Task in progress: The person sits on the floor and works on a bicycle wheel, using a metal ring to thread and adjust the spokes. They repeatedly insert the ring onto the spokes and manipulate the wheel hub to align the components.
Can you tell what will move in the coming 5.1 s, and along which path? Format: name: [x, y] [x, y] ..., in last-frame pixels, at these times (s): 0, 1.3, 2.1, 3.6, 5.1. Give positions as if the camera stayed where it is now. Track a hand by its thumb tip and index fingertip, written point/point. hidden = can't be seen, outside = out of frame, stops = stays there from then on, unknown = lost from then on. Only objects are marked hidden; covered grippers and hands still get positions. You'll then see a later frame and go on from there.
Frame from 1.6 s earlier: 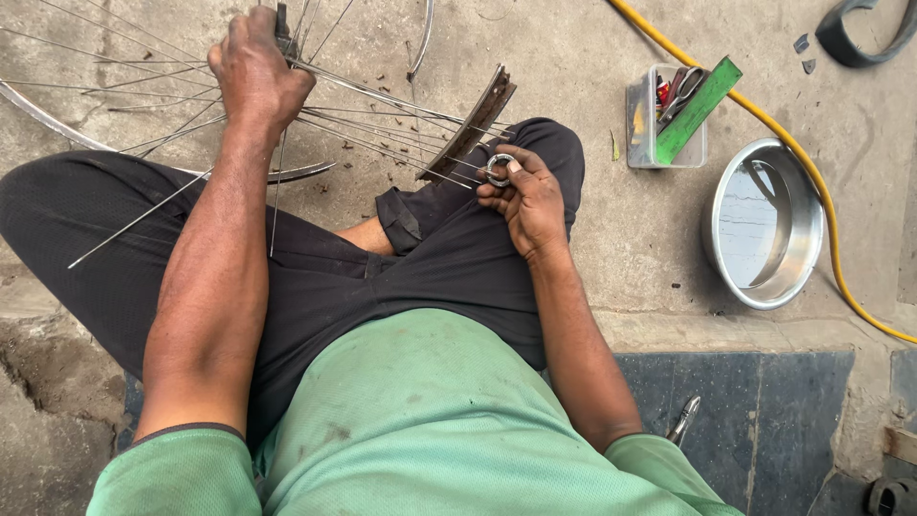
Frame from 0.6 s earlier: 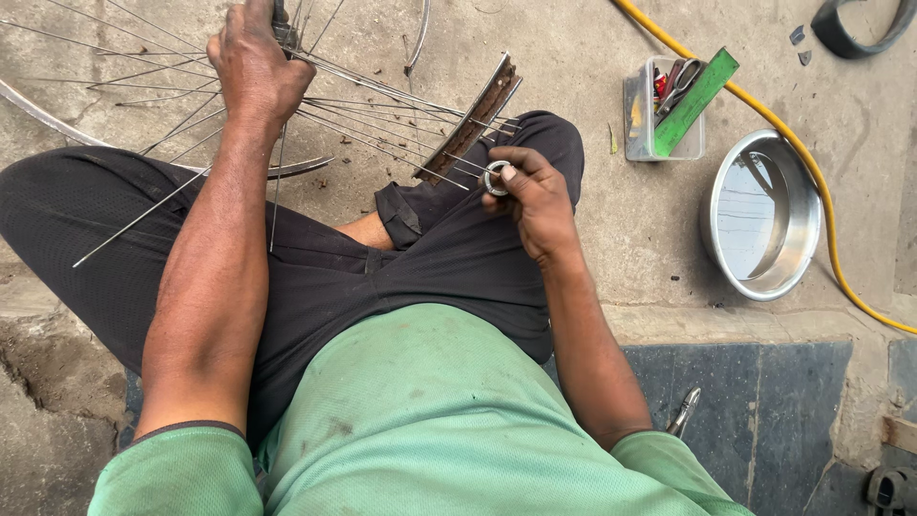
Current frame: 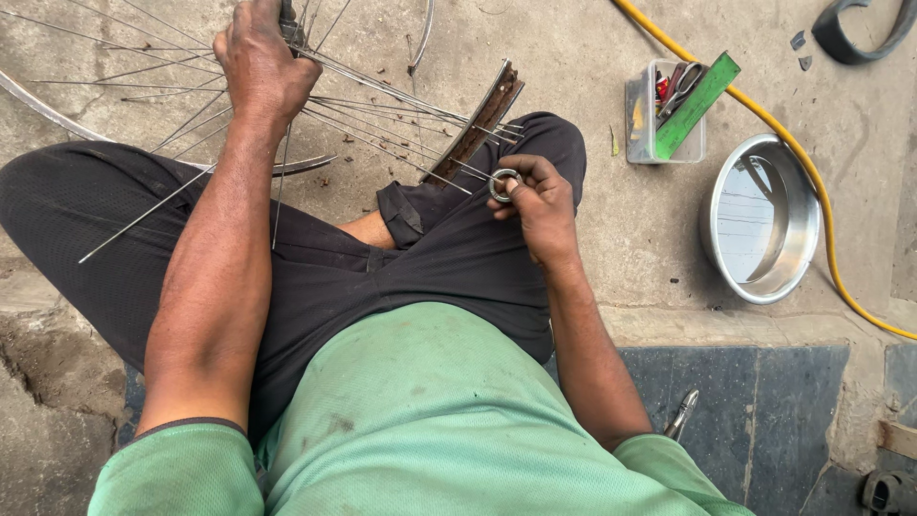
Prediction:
bicycle wheel hub with spokes and rusty rim piece: [292, 33] [298, 32] [302, 28] [305, 37] [220, 45]
metal ring spoke wrench: [504, 185] [508, 199] [499, 217] [500, 218] [493, 205]
left hand: [301, 66]/outside [302, 66]/[291, 4] [302, 63]/[292, 4] [308, 70]/[299, 42] [238, 42]/[230, 59]
right hand: [511, 179]/[504, 163] [513, 186]/[502, 180] [494, 205]/[486, 201] [501, 207]/[491, 199] [472, 208]/[477, 185]

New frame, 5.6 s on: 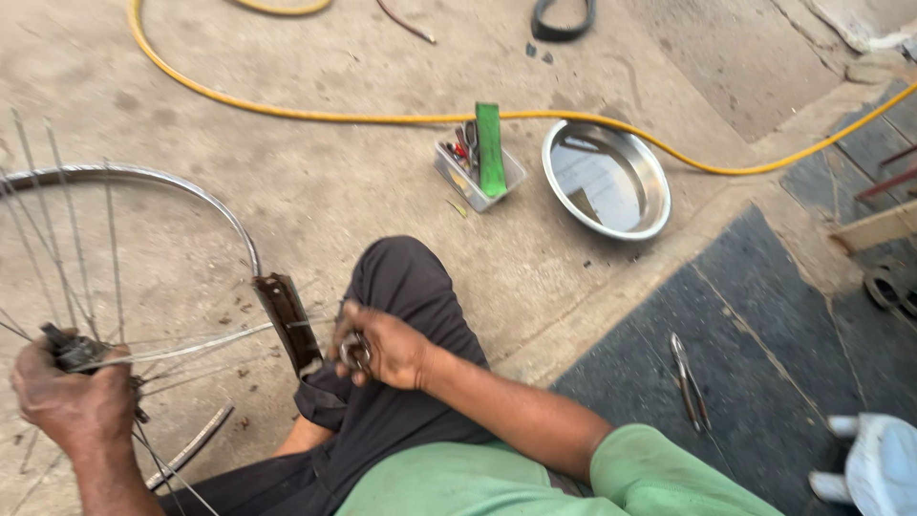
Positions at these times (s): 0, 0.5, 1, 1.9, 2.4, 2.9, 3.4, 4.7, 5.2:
bicycle wheel hub with spokes and rusty rim piece: [79, 355] [52, 341] [27, 356] [41, 351] [48, 343] [45, 349] [43, 350] [49, 346] [42, 350]
metal ring spoke wrench: [355, 351] [368, 345] [365, 339] [369, 344] [361, 349] [380, 354] hidden [375, 353] [376, 355]
left hand: [113, 359]/[75, 354] [95, 345]/[35, 331] [75, 351]/outside [68, 367]/[1, 343] [68, 361]/[5, 334] [76, 353]/outside stops
right hand: [356, 304]/[344, 339] [327, 319]/[345, 340] [334, 303]/[341, 318] [333, 307]/[337, 313] [334, 316]/[343, 315] [350, 303]/[350, 329] [339, 337]/[342, 328] [344, 315]/[354, 329] [344, 316]/[352, 318]

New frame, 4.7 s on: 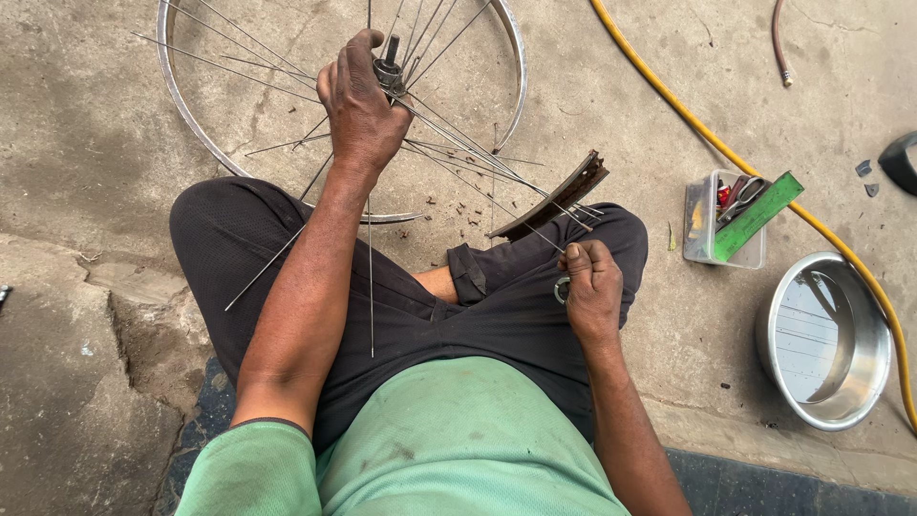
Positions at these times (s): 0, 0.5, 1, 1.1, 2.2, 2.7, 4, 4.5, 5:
bicycle wheel hub with spokes and rusty rim piece: [390, 79] [385, 77] [385, 77] [386, 78] [372, 82] stops
metal ring spoke wrench: [563, 290] [563, 292] [564, 284] [562, 284] [557, 286] [556, 279] [556, 272] [555, 276] [551, 278]
left hand: [392, 103]/[376, 37] [394, 97]/[376, 36] [391, 100]/[375, 37] [391, 101]/[375, 37] [374, 102]/[357, 46] [374, 104]/[355, 54] stops
right hand: [573, 243]/[563, 258] [575, 243]/[572, 249] [566, 247]/[568, 246] [566, 248]/[569, 247] [562, 235]/[552, 243] [561, 242]/[556, 236] [562, 237]/[562, 234] [567, 237]/[565, 244] [559, 245]/[565, 241]

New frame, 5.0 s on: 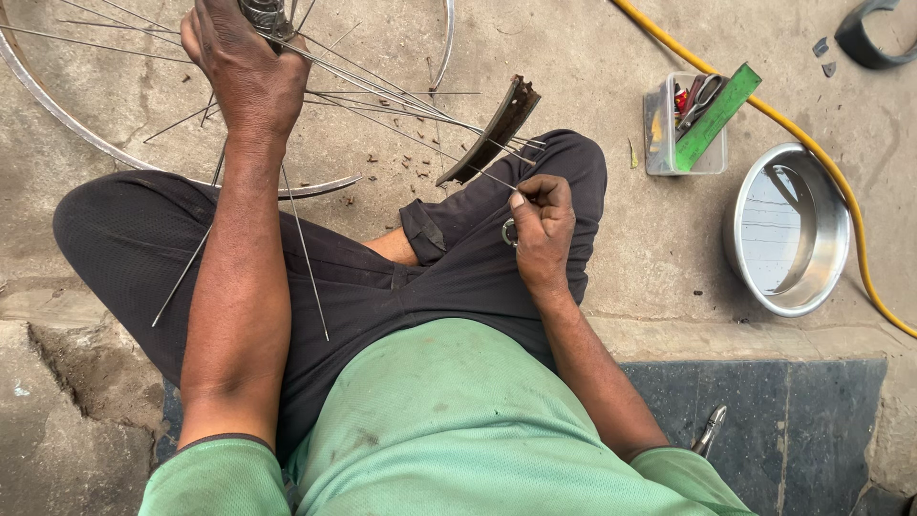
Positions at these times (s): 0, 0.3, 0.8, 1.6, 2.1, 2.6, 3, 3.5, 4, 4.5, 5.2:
bicycle wheel hub with spokes and rusty rim piece: [265, 16] [266, 16] [264, 14] [259, 17] [259, 14] [260, 19] [266, 20] [272, 25] [274, 26] [284, 26] [267, 20]
metal ring spoke wrench: [512, 232] [513, 234] [514, 233] [515, 226] [522, 223] [553, 198] [532, 180] [537, 171] [534, 171] [530, 174] [573, 178]
left hand: [278, 55]/outside [281, 54]/outside [281, 55]/outside [281, 51]/outside [278, 56]/outside [271, 54]/outside [272, 47]/[259, 1] [274, 60]/outside [277, 61]/[260, 1] [280, 66]/outside [273, 44]/outside
right hand: [516, 195]/[522, 189] [516, 186]/[512, 197] [523, 185]/[514, 195] [523, 187]/[525, 182] [531, 183]/[531, 181] [574, 160]/[558, 157] [547, 174]/[551, 157] [552, 172]/[568, 153] [546, 172]/[567, 157] [545, 175]/[562, 160] [583, 182]/[600, 164]

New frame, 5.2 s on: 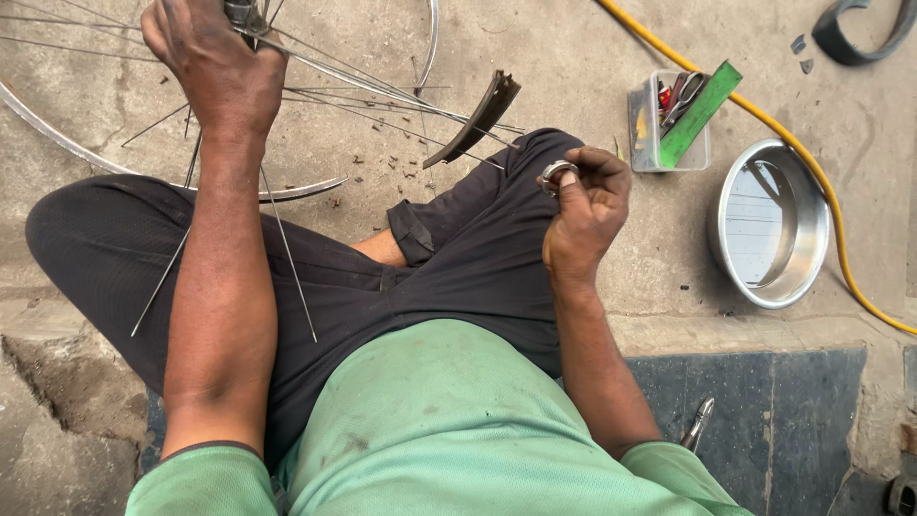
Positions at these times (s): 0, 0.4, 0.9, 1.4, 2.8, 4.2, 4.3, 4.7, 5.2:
bicycle wheel hub with spokes and rusty rim piece: [244, 16] [253, 19] [261, 23] stops
metal ring spoke wrench: [559, 173] [522, 188] [527, 184] [520, 184] [514, 176] [515, 185] [511, 183] [510, 171] [511, 179]
left hand: [251, 40]/outside [249, 58]/outside [259, 65]/outside stops
right hand: [569, 178]/[585, 159] [529, 185]/[533, 171] [527, 179]/[532, 163] [514, 177]/[519, 162] [528, 172]/[528, 161] [521, 176]/[518, 175] [521, 175]/[515, 172] [524, 171]/[512, 169] [521, 180]/[515, 172]

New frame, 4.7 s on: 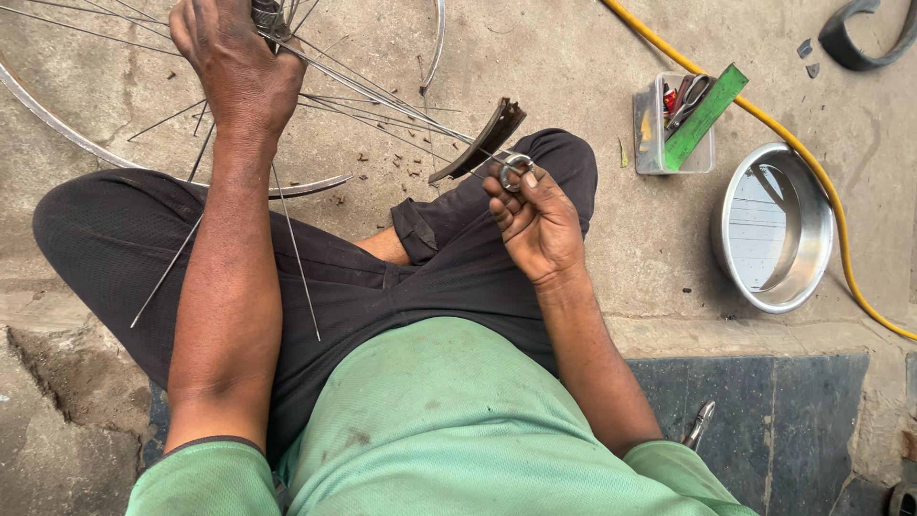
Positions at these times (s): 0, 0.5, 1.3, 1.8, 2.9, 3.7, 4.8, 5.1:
metal ring spoke wrench: [516, 172] [517, 180] [525, 178] [515, 179] [516, 181] [563, 204] [518, 181] [517, 179]
left hand: [265, 67]/outside [266, 65]/outside [266, 63]/outside [265, 64]/outside [262, 62]/outside [246, 58]/outside [262, 66]/[252, 19] [265, 67]/[250, 15]
right hand: [529, 173]/[517, 170] [526, 181]/[520, 173] [534, 176]/[533, 166] [525, 181]/[521, 170] [523, 181]/[521, 178] [559, 193]/[563, 182] [533, 182]/[527, 173] [530, 180]/[525, 171]

